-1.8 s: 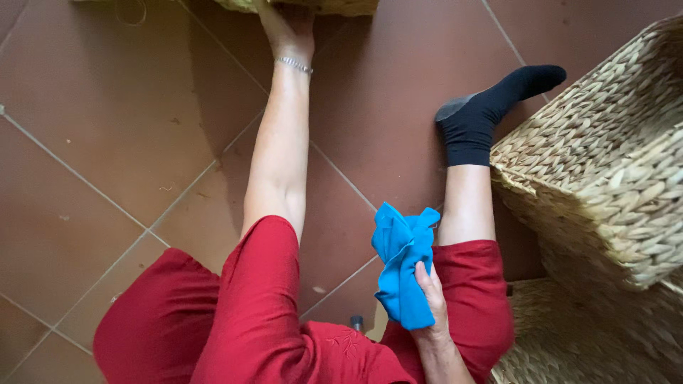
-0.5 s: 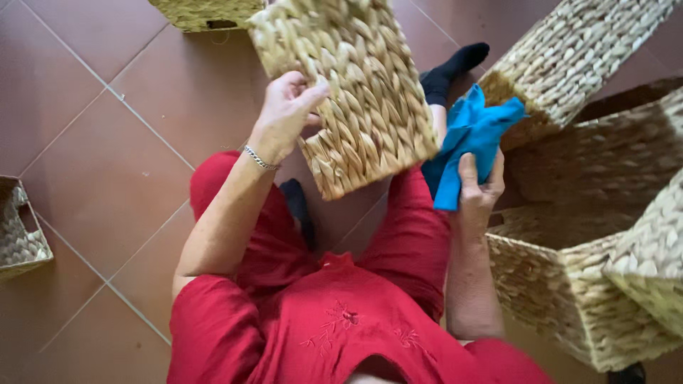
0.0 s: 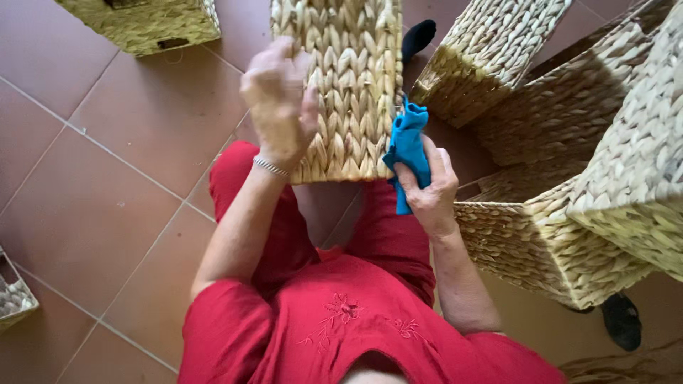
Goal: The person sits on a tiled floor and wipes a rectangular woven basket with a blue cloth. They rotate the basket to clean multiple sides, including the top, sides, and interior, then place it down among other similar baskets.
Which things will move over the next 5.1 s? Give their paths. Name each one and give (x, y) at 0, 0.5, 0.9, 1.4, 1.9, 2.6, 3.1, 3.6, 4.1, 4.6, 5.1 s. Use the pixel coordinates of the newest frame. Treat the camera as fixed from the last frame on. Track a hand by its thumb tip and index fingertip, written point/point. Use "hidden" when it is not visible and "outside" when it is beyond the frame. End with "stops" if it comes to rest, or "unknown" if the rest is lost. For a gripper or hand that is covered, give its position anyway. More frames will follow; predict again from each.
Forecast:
rectangular woven basket: (339, 91) (347, 94) (352, 139) (346, 127) (347, 167) (357, 150) (337, 175) (353, 149) (343, 167) (351, 156) (342, 168)
blue cloth: (408, 149) (348, 161) (329, 85) (352, 176) (329, 107) (357, 217) (315, 91) (361, 196) (375, 113) (391, 169) (376, 155)
left hand: (303, 83)/(298, 58) (286, 119)/(316, 127) (310, 156)/(324, 171) (292, 129)/(333, 113) (280, 111)/(324, 105) (289, 108)/(345, 105) (270, 123)/(319, 107) (291, 112)/(335, 104) (277, 122)/(319, 108) (297, 119)/(340, 109) (276, 119)/(321, 104)
right hand: (399, 166)/(421, 136) (359, 207)/(365, 170) (350, 110)/(343, 79) (354, 212)/(355, 183) (351, 125)/(341, 103) (375, 240)/(359, 224) (328, 120)/(316, 94) (378, 209)/(370, 198) (365, 142)/(381, 112) (392, 192)/(405, 172) (372, 188)/(382, 164)

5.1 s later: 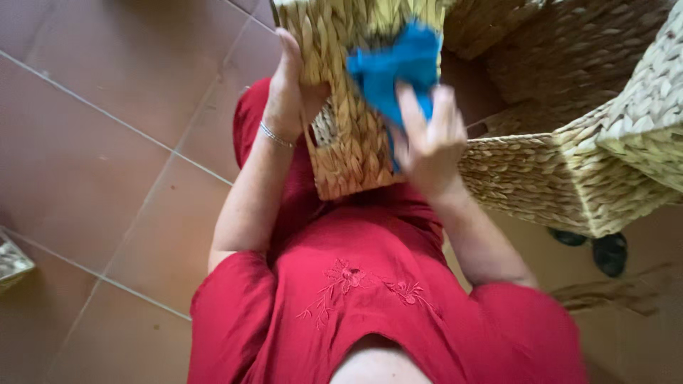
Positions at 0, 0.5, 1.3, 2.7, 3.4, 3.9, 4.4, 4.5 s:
rectangular woven basket: (352, 96) (369, 63) (379, 75) (373, 75) (362, 98) (383, 75) (360, 61) (356, 49)
blue cloth: (395, 75) (389, 96) (355, 167) (368, 129) (401, 22) (372, 160) (460, 53) (452, 56)
left hand: (275, 33)/(325, 18) (289, 33)/(356, 16) (294, 24)/(358, 21) (305, 45)/(335, 35) (308, 30)/(339, 32) (330, 15)/(348, 23) (293, 17)/(314, 36) (285, 18)/(299, 49)
right hand: (388, 115)/(403, 84) (397, 127)/(401, 99) (370, 182)/(359, 165) (377, 156)/(376, 134) (401, 58)/(422, 19) (394, 173)/(381, 160) (464, 62)/(477, 35) (453, 65)/(464, 39)

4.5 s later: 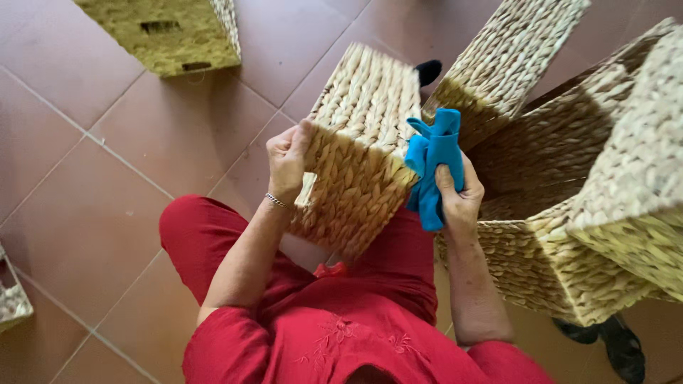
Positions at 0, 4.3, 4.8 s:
rectangular woven basket: (357, 149) (332, 183) (342, 168)
blue cloth: (435, 160) (313, 136) (314, 151)
left hand: (303, 124)/(312, 146) (259, 185)/(285, 196) (276, 186)/(280, 202)
right hand: (437, 167)/(445, 148) (333, 153)/(324, 136) unknown

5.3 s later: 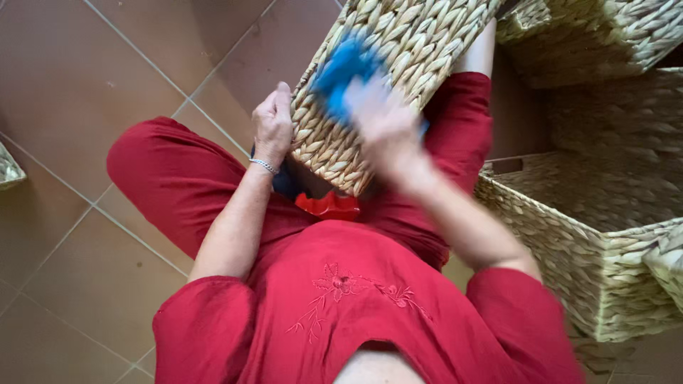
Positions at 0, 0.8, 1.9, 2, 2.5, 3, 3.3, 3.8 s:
rectangular woven basket: (395, 66) (381, 72) (397, 41) (393, 45) (395, 37) (397, 39) (402, 22) (394, 35)
blue cloth: (348, 77) hidden outside outside (404, 27) outside (321, 136) outside
left hand: (285, 86)/(292, 106) (276, 85)/(292, 98) (303, 63)/(305, 82) (302, 60)/(306, 78) (307, 63)/(307, 78) stops

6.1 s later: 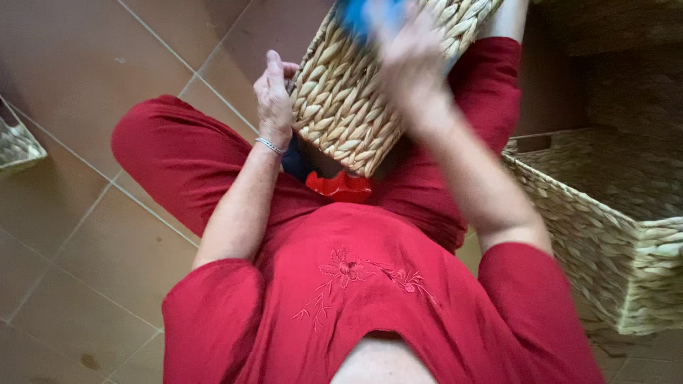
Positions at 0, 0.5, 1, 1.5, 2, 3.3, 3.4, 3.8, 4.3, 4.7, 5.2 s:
rectangular woven basket: (379, 64) (381, 68) (376, 64) (374, 65) (374, 59) (383, 56) (384, 55) (416, 17) outside outside outside
blue cloth: (368, 16) (439, 20) (411, 39) (406, 47) outside (424, 92) (459, 70) (557, 9) (480, 77) (567, 59) outside
left hand: (270, 57)/(300, 73) (300, 64)/(304, 76) (293, 68)/(295, 85) (290, 65)/(289, 84) (272, 60)/(294, 73) unknown
right hand: (397, 29)/outside (441, 42)/(422, 22) (433, 65)/(431, 31) (434, 73)/(422, 47) (414, 8)/outside (430, 129)/(443, 98) (457, 94)/(480, 65) (546, 37)/(567, 9) (480, 89)/(501, 58) (557, 95)/(645, 49) outside

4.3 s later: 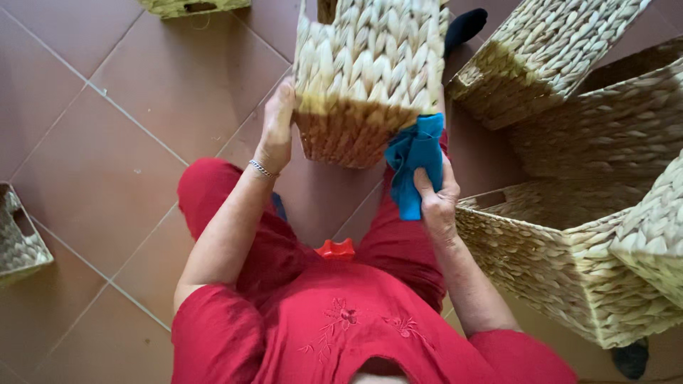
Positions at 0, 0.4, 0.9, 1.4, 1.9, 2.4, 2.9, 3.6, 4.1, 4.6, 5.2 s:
rectangular woven basket: (368, 75) (372, 75) (396, 102) (399, 67) (390, 79) (387, 77) (388, 71) (385, 75) (399, 60) (381, 80) (388, 77)
blue cloth: (416, 162) (448, 142) (453, 36) (361, 106) outside (386, 23) (393, 35) outside (343, 107) outside (408, 22)
left hand: (286, 81)/(313, 77) (298, 88)/(314, 96) (361, 112)/(366, 126) (330, 69)/(342, 79) (340, 72)/(351, 78) (332, 64)/(338, 86) (328, 58)/(338, 86) (331, 63)/(341, 87) (322, 71)/(329, 95) (323, 75)/(329, 100) (332, 76)/(342, 84)
right hand: (418, 170)/(427, 148) (451, 164)/(487, 131) (460, 78)/(469, 43) (387, 139)/(376, 116) (447, 9)/outside (406, 49)/(397, 26) (404, 69)/(396, 41) outside (374, 129)/(354, 109) (427, 14)/outside (420, 49)/(419, 20)

